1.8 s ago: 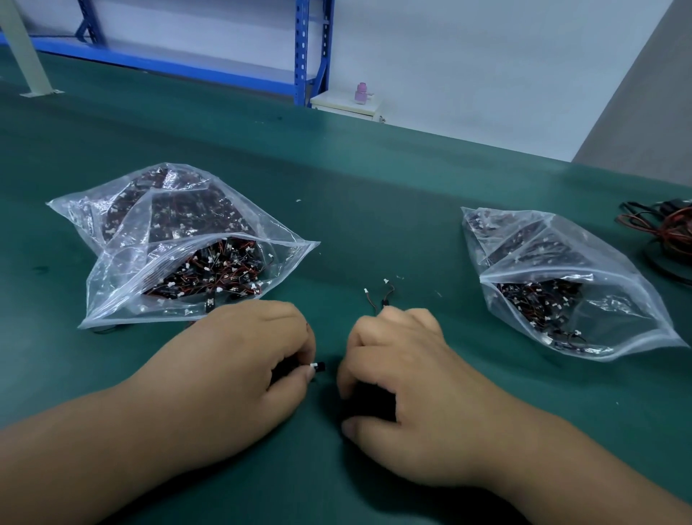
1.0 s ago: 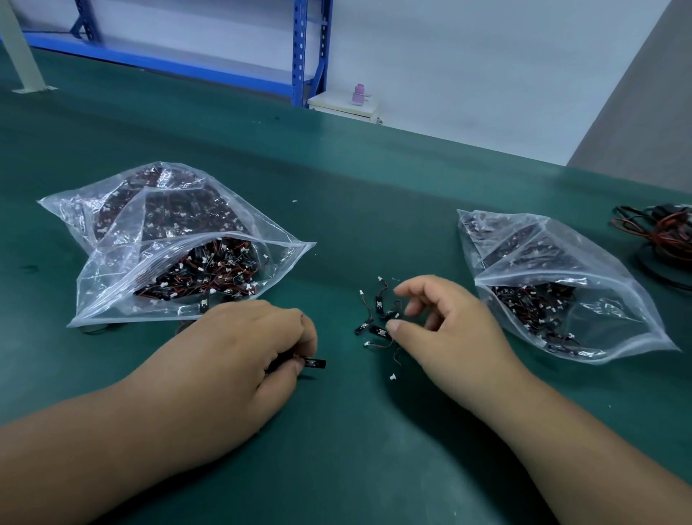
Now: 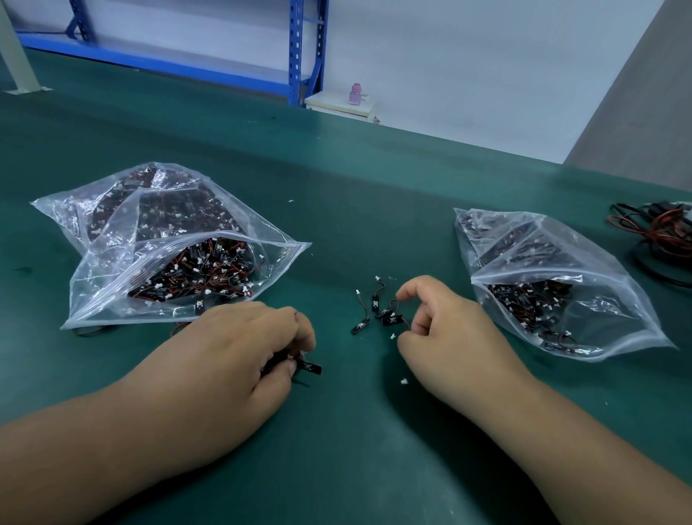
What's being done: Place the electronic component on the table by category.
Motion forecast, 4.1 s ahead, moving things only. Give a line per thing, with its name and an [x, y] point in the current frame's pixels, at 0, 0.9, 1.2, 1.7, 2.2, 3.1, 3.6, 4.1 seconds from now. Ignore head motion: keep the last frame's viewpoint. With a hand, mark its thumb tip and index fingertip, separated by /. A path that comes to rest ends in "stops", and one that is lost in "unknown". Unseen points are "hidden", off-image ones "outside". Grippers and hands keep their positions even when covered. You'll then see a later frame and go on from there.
small tangle of wired components: [287, 360] [281, 364] [281, 360] [271, 353] [275, 356] [271, 377] [269, 389] [269, 389]
small black wired component: [309, 368] [331, 363] [350, 350] [368, 370] stops
small black wired component: hidden hidden hidden hidden hidden [325, 357] [299, 313] [315, 343]
left hand: [292, 372]/[308, 361] [316, 380]/[316, 365] [312, 375]/[324, 351] [310, 359]/[302, 354] [322, 357]/[308, 355] [311, 353]/[327, 345] [296, 321]/[306, 311] [305, 357]/[312, 348]
right hand: [410, 339]/[394, 302] [340, 359]/[362, 379] [376, 337]/[391, 359] [392, 306]/[378, 311] [306, 392]/[320, 384] [357, 388]/[375, 386] [418, 363]/[412, 357] [398, 318]/[405, 308]

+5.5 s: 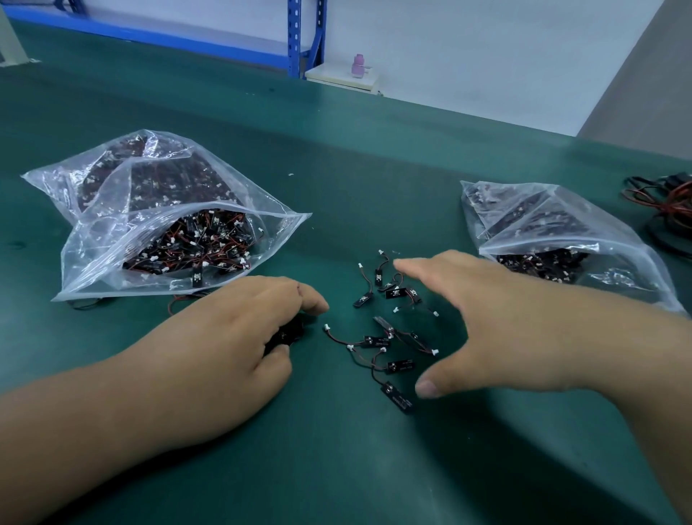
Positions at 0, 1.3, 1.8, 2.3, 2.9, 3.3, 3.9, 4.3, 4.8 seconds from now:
small bunch of wired components: [387, 325] [387, 303] [358, 289] [373, 290] hidden hidden hidden hidden hidden
small tangle of wired components: [285, 333] [285, 333] [285, 333] [285, 333] [285, 333] [285, 333] [285, 333] [297, 328] [314, 320]
left hand: [287, 347]/[334, 311] [285, 352]/[336, 320] [283, 349]/[334, 319] [289, 346]/[332, 312] [302, 354]/[328, 312] [328, 360]/[347, 307] [270, 267]/[242, 222] [209, 250]/[203, 223] [253, 268]/[253, 244]
right hand: [410, 401]/[388, 258] [371, 386]/[393, 218] [337, 301]/[339, 282] [352, 287]/[384, 299] [552, 266]/[586, 299] [509, 236]/[510, 253] [305, 395]/[320, 300] [193, 350]/[200, 314] [286, 326]/[301, 323]

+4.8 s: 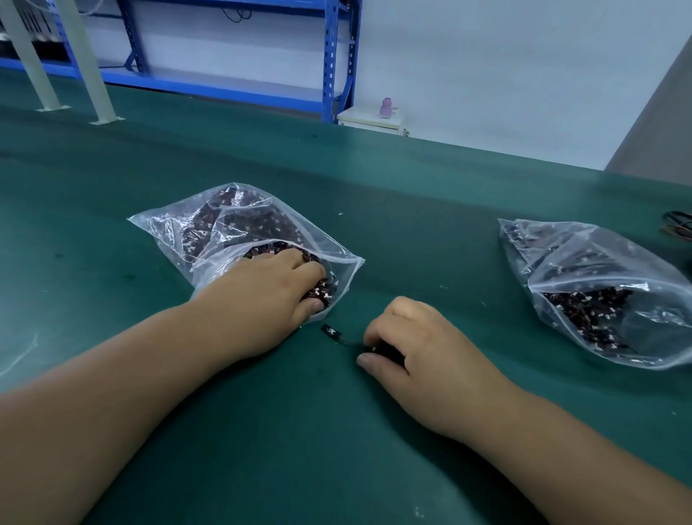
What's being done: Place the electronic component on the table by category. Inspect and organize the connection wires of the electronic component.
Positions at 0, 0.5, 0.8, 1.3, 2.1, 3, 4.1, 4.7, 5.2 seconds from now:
smaller clear zip bag of components: [592, 291] [592, 291] [592, 291] [646, 291] [637, 292] stops
tangled handful of wired components: hidden [384, 334] [391, 360] [395, 359] [398, 396] [390, 381] [427, 409] stops
small tangle of wired components: [373, 349] [450, 367] [455, 400] [455, 400] hidden hidden hidden hidden hidden
small black wired component: hidden hidden hidden hidden hidden [454, 335] [484, 305] [487, 305] [489, 292]
left hand: [321, 300]/[318, 279] [377, 339]/[373, 326] [399, 390]/[398, 332] [408, 381]/[403, 302] [384, 360]/[387, 346] [423, 393]/[400, 340] [425, 433]/[422, 386] [424, 434]/[427, 371] [422, 437]/[421, 383]
right hand: [355, 353]/[366, 351] [426, 362]/[443, 373] [485, 303]/[463, 286] [549, 278]/[583, 249] [392, 416]/[381, 374] [460, 321]/[460, 332] [495, 291]/[490, 302] [501, 293]/[486, 301] [498, 295]/[495, 292]

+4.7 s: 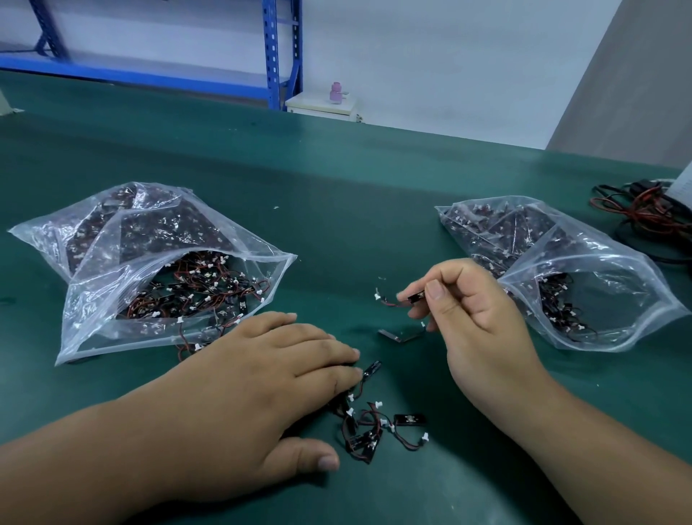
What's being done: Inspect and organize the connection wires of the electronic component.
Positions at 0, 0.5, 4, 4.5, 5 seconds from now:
tangled handful of wired components: [348, 417] [348, 417] [340, 428] [325, 414] [313, 401]
small black wired component: [414, 298] [420, 282] [393, 311] stops
left hand: [346, 448]/[357, 374] [346, 450]/[352, 386] [340, 431]/[327, 429] unknown
right hand: [428, 284]/[412, 294] [429, 284]/[424, 282] [423, 299]/[434, 282] [341, 424]/[340, 384] [379, 357]/[395, 367]

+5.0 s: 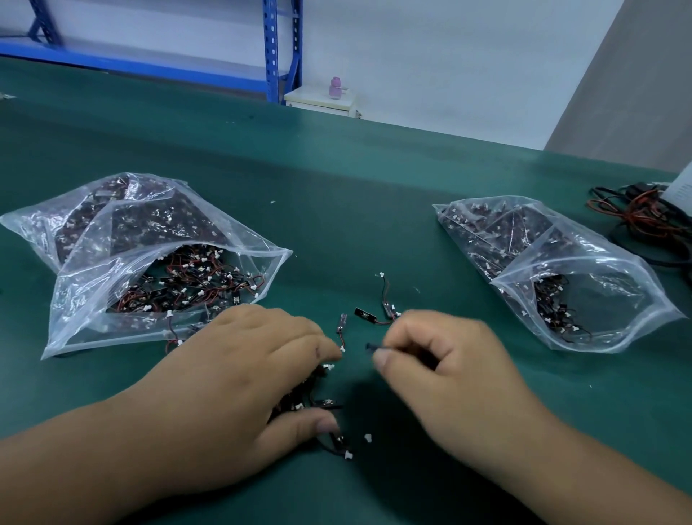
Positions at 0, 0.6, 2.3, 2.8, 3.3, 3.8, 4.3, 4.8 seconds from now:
tangled handful of wired components: [305, 398] [326, 420] [286, 429] [297, 427] [309, 423] [316, 414] [309, 408] hidden
left hand: [328, 433]/[328, 385] [309, 423]/[308, 410] [306, 431]/[319, 396] [344, 427]/[345, 402] [333, 441]/[333, 417] [331, 431]/[336, 409] [302, 420]/[313, 402] [343, 456]/[351, 404]
right hand: [373, 355]/[389, 366] [392, 340]/[409, 338] [415, 329]/[420, 328] [344, 415]/[347, 395] [323, 429]/[336, 383] [361, 408]/[372, 403] [396, 346]/[397, 346] [355, 401]/[370, 374]

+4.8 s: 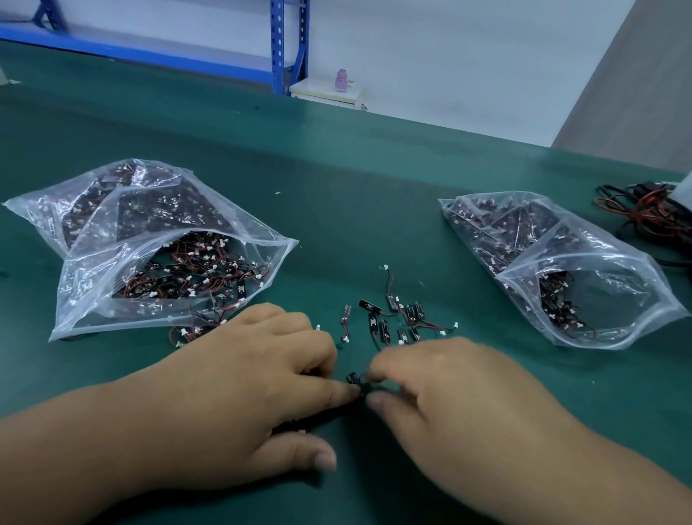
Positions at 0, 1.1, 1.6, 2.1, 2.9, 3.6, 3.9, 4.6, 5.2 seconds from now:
left hand: [347, 443]/[355, 393] [330, 399]/[323, 362] [311, 404]/[320, 347] [320, 408]/[348, 368] [317, 389]/[321, 370] [316, 387]/[306, 378] stops
right hand: [360, 390]/[374, 364] [444, 289]/[435, 289] [428, 302]/[419, 297] [441, 294]/[419, 295] [436, 295]/[419, 296] [426, 301]/[421, 301] stops

